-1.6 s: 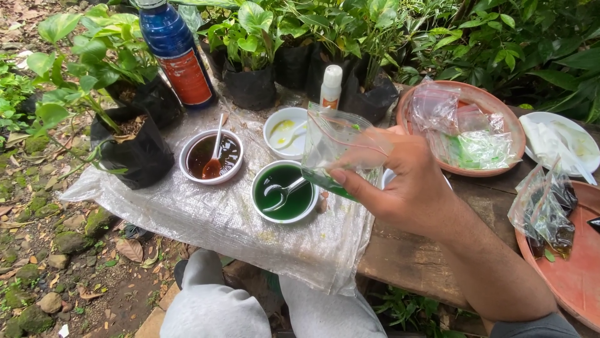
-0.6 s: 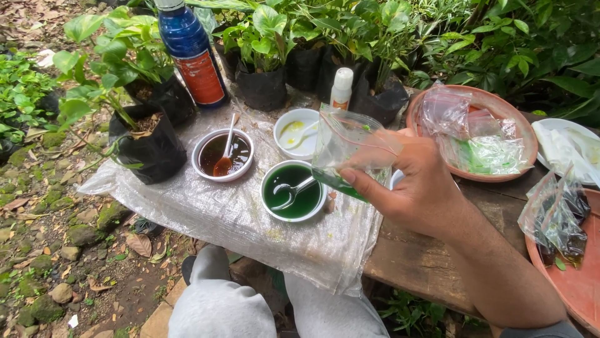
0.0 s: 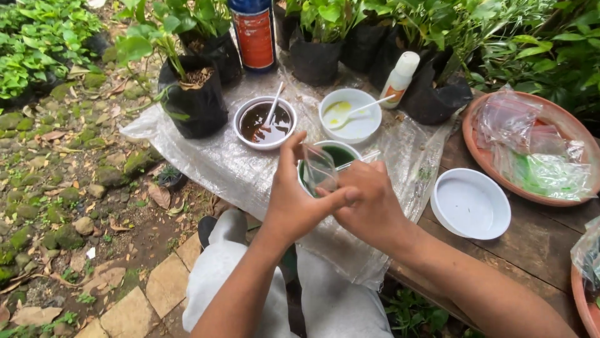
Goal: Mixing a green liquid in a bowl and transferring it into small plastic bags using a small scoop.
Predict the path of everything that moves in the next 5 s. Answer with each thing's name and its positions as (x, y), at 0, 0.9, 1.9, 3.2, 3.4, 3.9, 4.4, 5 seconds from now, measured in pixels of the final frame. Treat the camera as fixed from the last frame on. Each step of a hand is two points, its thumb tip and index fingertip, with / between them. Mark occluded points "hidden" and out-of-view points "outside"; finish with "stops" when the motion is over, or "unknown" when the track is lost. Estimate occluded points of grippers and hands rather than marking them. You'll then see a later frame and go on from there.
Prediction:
small clear zip bag with green liquid: (319, 171) (287, 154) (296, 163) (294, 162) (293, 160) (305, 170) (314, 168) (312, 166)
clear plastic spoon: (347, 165) (340, 169) (357, 152) (356, 152) (356, 148) (352, 149) (323, 168) (328, 163)
left hand: (357, 192)/(305, 131) (312, 169)/(282, 141) (318, 178)/(293, 155) (317, 177)/(289, 154) (317, 174)/(290, 153) (322, 179)/(301, 159) (327, 175)/(308, 158) (328, 176)/(310, 156)
right hand: (323, 190)/(341, 207) (362, 173)/(359, 162) (386, 151)/(379, 147) (386, 149)/(379, 147) (389, 146)/(382, 140) (382, 150)/(373, 143) (339, 170)/(330, 166) (348, 168)/(343, 160)

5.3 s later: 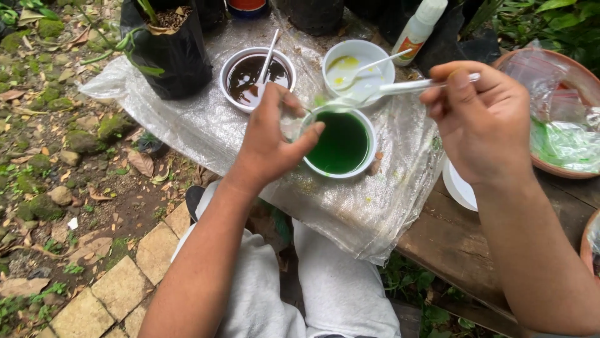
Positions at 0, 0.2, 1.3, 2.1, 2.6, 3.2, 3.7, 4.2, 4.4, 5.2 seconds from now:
small clear zip bag with green liquid: (294, 124) (284, 119) (293, 121) (304, 126) (307, 129) (308, 128) (310, 127) (311, 130) (314, 129) (295, 122)
clear plastic spoon: (394, 88) (387, 121) (376, 133) (380, 132) (377, 132) (393, 115) (360, 121) (344, 135) (349, 134) (382, 119)
left hand: (319, 127)/(297, 111) (308, 116)/(285, 99) (317, 127)/(285, 98) (324, 137)/(300, 115) (325, 144)/(302, 114) (328, 144)/(304, 120) (327, 143)/(305, 119) (331, 140)/(310, 126) (333, 142)/(312, 126) (315, 129)/(294, 113)
right hand: (447, 79)/(431, 79) (437, 106)/(423, 104) (407, 134)/(400, 129) (413, 132)/(405, 127) (412, 133)/(403, 127) (441, 116)/(428, 109) (388, 121)/(380, 110) (363, 158)/(355, 142) (374, 156)/(366, 135) (411, 111)/(402, 116)

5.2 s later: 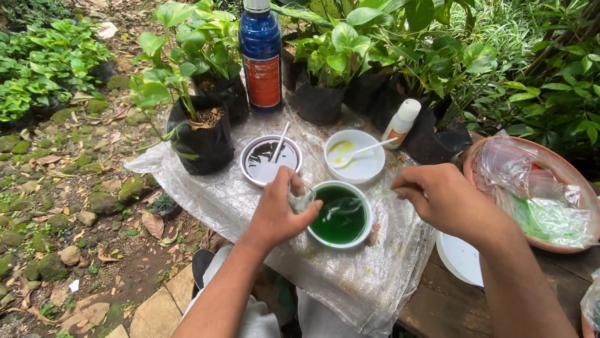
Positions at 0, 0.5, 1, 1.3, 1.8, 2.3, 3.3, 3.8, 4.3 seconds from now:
small clear zip bag with green liquid: (301, 198) (302, 200) (302, 202) (299, 203) (309, 204) (311, 204) (317, 206) (318, 205) (310, 204)
clear plastic spoon: (375, 197) (373, 214) (375, 213) (374, 208) (372, 206) (372, 203) (360, 194) (346, 201) (372, 196)
left hand: (318, 205)/(301, 191) (321, 206)/(302, 192) (321, 208)/(301, 194) (317, 203)/(299, 190) (324, 206)/(307, 193) (330, 218)/(307, 195) (333, 218)/(315, 204) (334, 216)/(315, 202) (326, 212)/(306, 196)
right hand: (398, 191)/(392, 195) (396, 203)/(386, 203) (386, 212)/(386, 207) (389, 208)/(386, 203) (389, 206)/(386, 200) (389, 202)/(383, 196) (383, 199)/(379, 189) (364, 210)/(355, 200) (397, 198)/(395, 194)

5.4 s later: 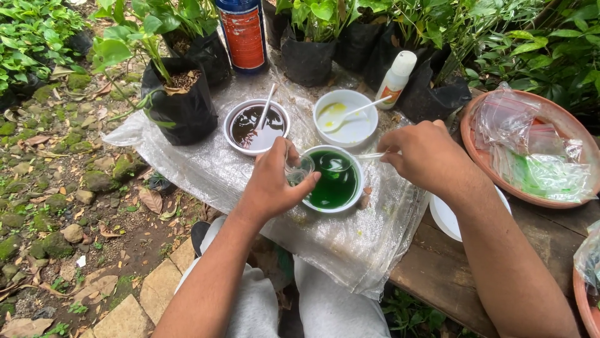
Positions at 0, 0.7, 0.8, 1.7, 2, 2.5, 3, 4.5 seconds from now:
clear plastic spoon: (364, 157) (363, 147) (364, 145) (335, 166) (341, 160) (369, 152) (365, 166) (340, 164)
right hand: (385, 157)/(380, 151) (387, 151)/(384, 144) (393, 149)/(387, 139) (352, 171)/(351, 170) (363, 161)/(360, 160) (396, 156)/(395, 156) (383, 168)/(383, 163) (356, 172)/(352, 162)

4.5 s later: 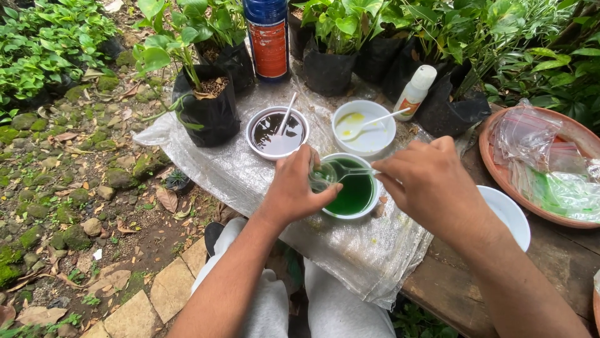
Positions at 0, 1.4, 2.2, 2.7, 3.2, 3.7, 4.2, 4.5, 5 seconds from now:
clear plastic spoon: (358, 172) (377, 163) (380, 151) (358, 165) (344, 178) (383, 152) (374, 164) (375, 163) (373, 154)
right hand: (374, 180)/(370, 170) (399, 163)/(393, 158) (407, 155)/(398, 143) (380, 168)/(373, 160) (360, 184)/(357, 182) (413, 158)/(407, 147) (392, 163)/(384, 160) (394, 163)/(388, 156) (401, 155)/(395, 146)

